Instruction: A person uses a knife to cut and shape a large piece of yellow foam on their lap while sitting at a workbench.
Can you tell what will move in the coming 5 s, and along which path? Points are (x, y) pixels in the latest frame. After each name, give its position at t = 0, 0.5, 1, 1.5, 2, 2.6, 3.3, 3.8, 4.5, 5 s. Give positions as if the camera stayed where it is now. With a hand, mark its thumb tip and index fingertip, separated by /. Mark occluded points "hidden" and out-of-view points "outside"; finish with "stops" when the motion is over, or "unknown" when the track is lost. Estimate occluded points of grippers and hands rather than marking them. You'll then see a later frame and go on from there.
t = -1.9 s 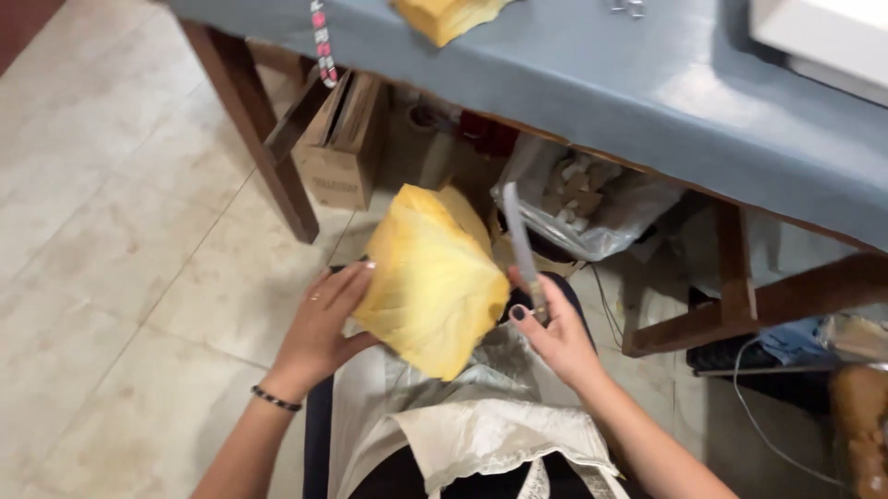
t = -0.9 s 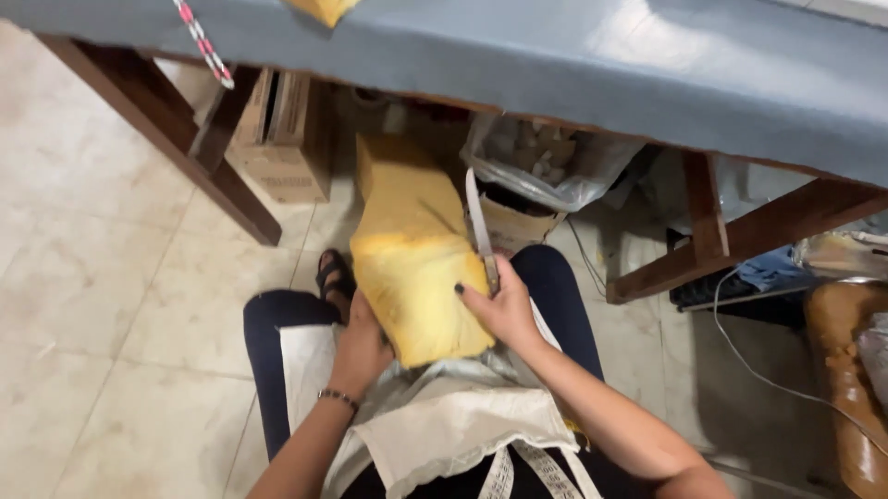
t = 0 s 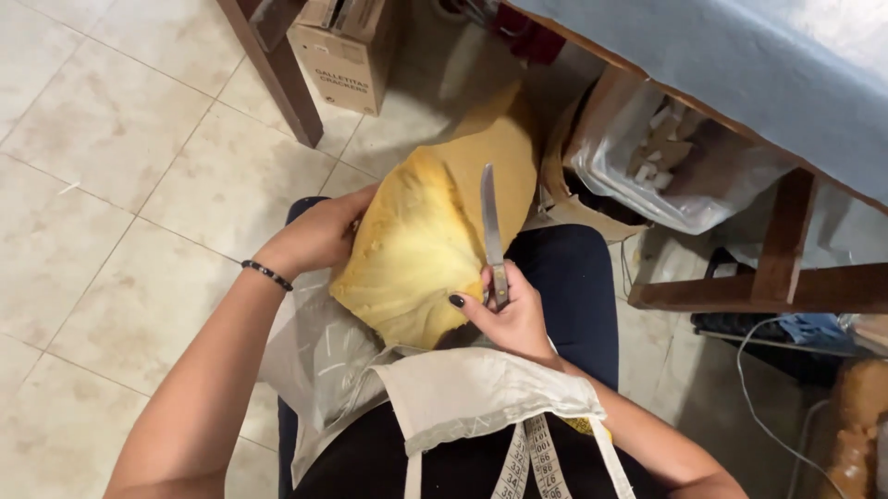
large yellow foam block: (437, 229) (443, 228) (448, 223) (451, 216) (458, 208) (467, 211) (476, 211) (491, 224) (475, 226) (468, 220)
knife: (493, 238) (521, 232) (455, 261) (427, 254) (424, 257) (482, 290) (522, 331) (526, 343) (552, 330) (448, 310)
left hand: (371, 230)/(399, 188) (471, 302)/(470, 285) (467, 313)/(468, 302) (462, 317)/(466, 308) (462, 314)/(468, 306) (464, 316)/(468, 310) (455, 322)/(464, 319) (454, 318)/(471, 320) (437, 321)/(448, 328) (443, 341)/(437, 342)
right hand: (462, 299)/(486, 287) (532, 282)/(517, 288) (507, 287)/(488, 273) (489, 282)/(461, 271) (488, 288)/(461, 277) (540, 314)/(505, 302) (565, 361)/(542, 344) (559, 394)/(544, 364) (596, 380)/(583, 357) (505, 338)/(481, 326)

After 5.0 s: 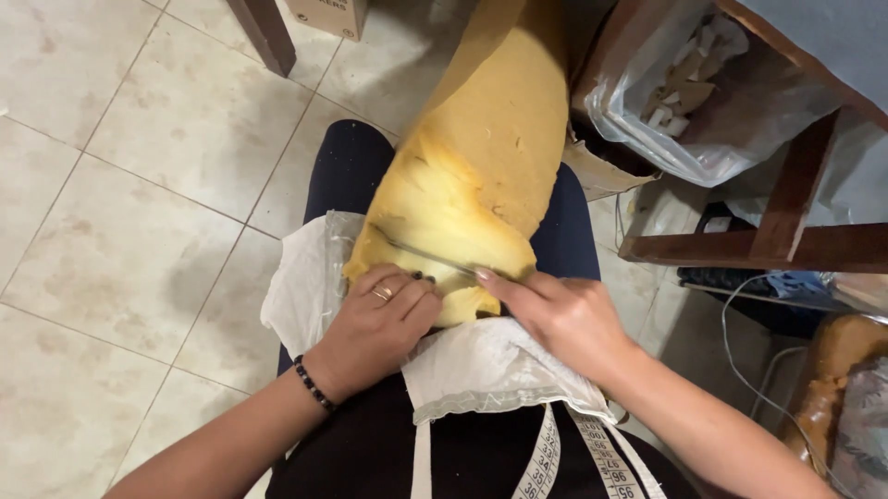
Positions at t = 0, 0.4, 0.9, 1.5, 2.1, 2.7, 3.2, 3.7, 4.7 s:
knife: (447, 263) (462, 279) (535, 298) (354, 233) (400, 239) (416, 245) (520, 319) (401, 252) (449, 259)
left hand: (441, 299)/(433, 299) (420, 289)/(414, 293) (419, 308)/(411, 319) (422, 321)/(420, 325) (428, 302)/(426, 305) (421, 285)/(424, 291) (410, 308)/(406, 322) (398, 312)/(405, 323) (431, 293)/(429, 293)
right hand: (510, 295)/(483, 282) (524, 315)/(498, 297) (595, 339)/(574, 323) (426, 269)/(394, 248) (485, 280)/(444, 240) (497, 289)/(454, 259) (622, 359)/(565, 332) (505, 296)/(436, 263) (517, 299)/(481, 278)

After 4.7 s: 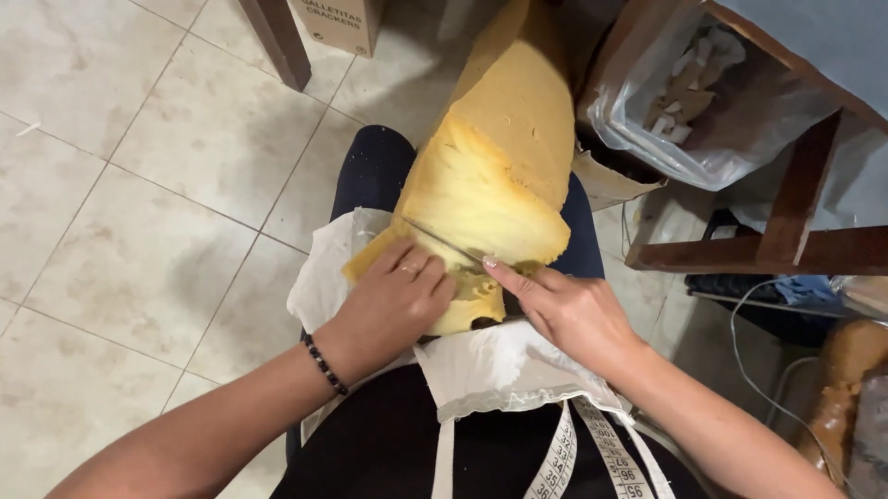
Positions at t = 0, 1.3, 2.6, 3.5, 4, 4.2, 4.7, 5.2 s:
large yellow foam block: (493, 155) (497, 164) (495, 177) (494, 174) (500, 167) stops
knife: (461, 251) (405, 265) (444, 291) (428, 293) (499, 318) (485, 261) (536, 202) (532, 214)
yellow foam slice: (427, 288) (403, 318) (401, 329) (386, 347) (363, 370) (343, 361) (44, 243) outside
left hand: (444, 284)/(442, 284) (420, 328)/(418, 326) (395, 345)/(400, 345) (373, 365)/(384, 360) (334, 403)/(347, 387) (298, 396)/(310, 374) (96, 298)/outside outside
right hand: (526, 289)/(491, 268) (464, 290)/(427, 266) (523, 310)/(470, 295) (501, 310)/(453, 296) (579, 343)/(542, 330) (539, 299)/(520, 275) (561, 270)/(560, 231) (558, 279)/(561, 240)

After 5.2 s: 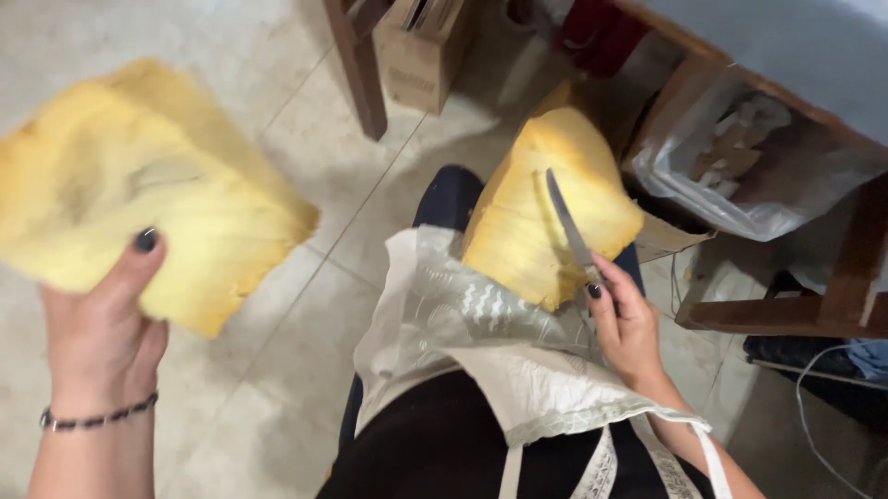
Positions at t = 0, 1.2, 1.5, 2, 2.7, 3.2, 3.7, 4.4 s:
large yellow foam block: (552, 201) (552, 201) (555, 199) (528, 174) (520, 176) (524, 182) (556, 115) (557, 144)
knife: (573, 236) (638, 235) (679, 204) (607, 151) (577, 150) (574, 143) (525, 281) (640, 214)
left hand: (174, 243)/(122, 176) outside (571, 240)/(578, 185) (530, 212)/(553, 152) (541, 200)/(533, 196) (553, 184)/(552, 181) (574, 46)/(574, 49) (568, 90)/(566, 108)
right hand: (596, 295)/(599, 259) (636, 291)/(635, 268) (671, 259)/(678, 238) (607, 204)/(611, 188) (618, 197)/(609, 164) (599, 195)/(592, 167) (548, 298)/(555, 283) (660, 242)/(667, 231)

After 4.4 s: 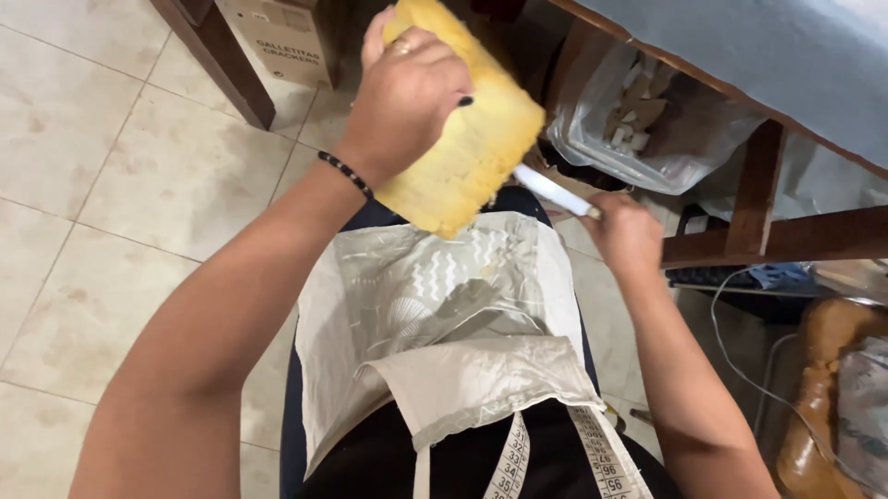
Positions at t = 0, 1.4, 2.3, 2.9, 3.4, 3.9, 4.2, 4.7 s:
large yellow foam block: (458, 132) (443, 176) (455, 188) (458, 195) (453, 193) (456, 186) (463, 190) (459, 195)
knife: (558, 193) (365, 235) (549, 320) (569, 267) (472, 260) (483, 283) (547, 333) (564, 265)
left hand: (453, 84)/(455, 105) (462, 296)/(472, 285) (450, 292)/(464, 295) (448, 275)/(466, 237) (458, 292)/(461, 283) (441, 300)/(441, 296) (443, 305)/(444, 304) (516, 294)/(503, 266)
right hand: (581, 220)/(586, 207) (437, 241)/(406, 232) (635, 340)/(587, 332) (618, 320)/(612, 292) (542, 277)/(510, 265) (579, 308)/(534, 299) (606, 364)/(578, 346) (613, 311)/(597, 291)

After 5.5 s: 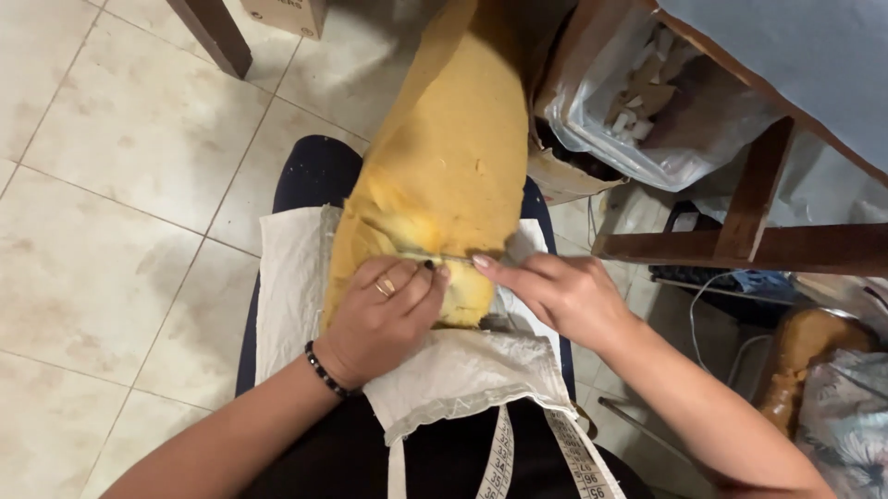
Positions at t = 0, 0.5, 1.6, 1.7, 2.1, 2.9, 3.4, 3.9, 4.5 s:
large yellow foam block: (437, 173) (460, 173) (440, 170) (438, 158) (443, 161) (459, 170) (467, 181) (460, 186) (443, 190)
knife: (451, 258) (480, 308) (435, 270) (440, 266) (462, 279) (434, 264) (508, 324) (537, 338) (412, 290)
left hand: (439, 285)/(445, 276) (435, 298)/(422, 300) (426, 305)/(430, 291) (429, 305)/(435, 291) (417, 299)/(416, 294) (412, 300)/(415, 292) (454, 304)/(476, 265) (445, 311)/(439, 322) (423, 346)/(422, 326)
right hand: (519, 276)/(489, 267) (534, 351)/(512, 335) (514, 300)/(467, 283) (520, 303)/(478, 284) (545, 313)/(499, 294) (504, 303)/(470, 288) (556, 375)/(536, 352) (592, 386)/(577, 367) (473, 327)/(445, 305)

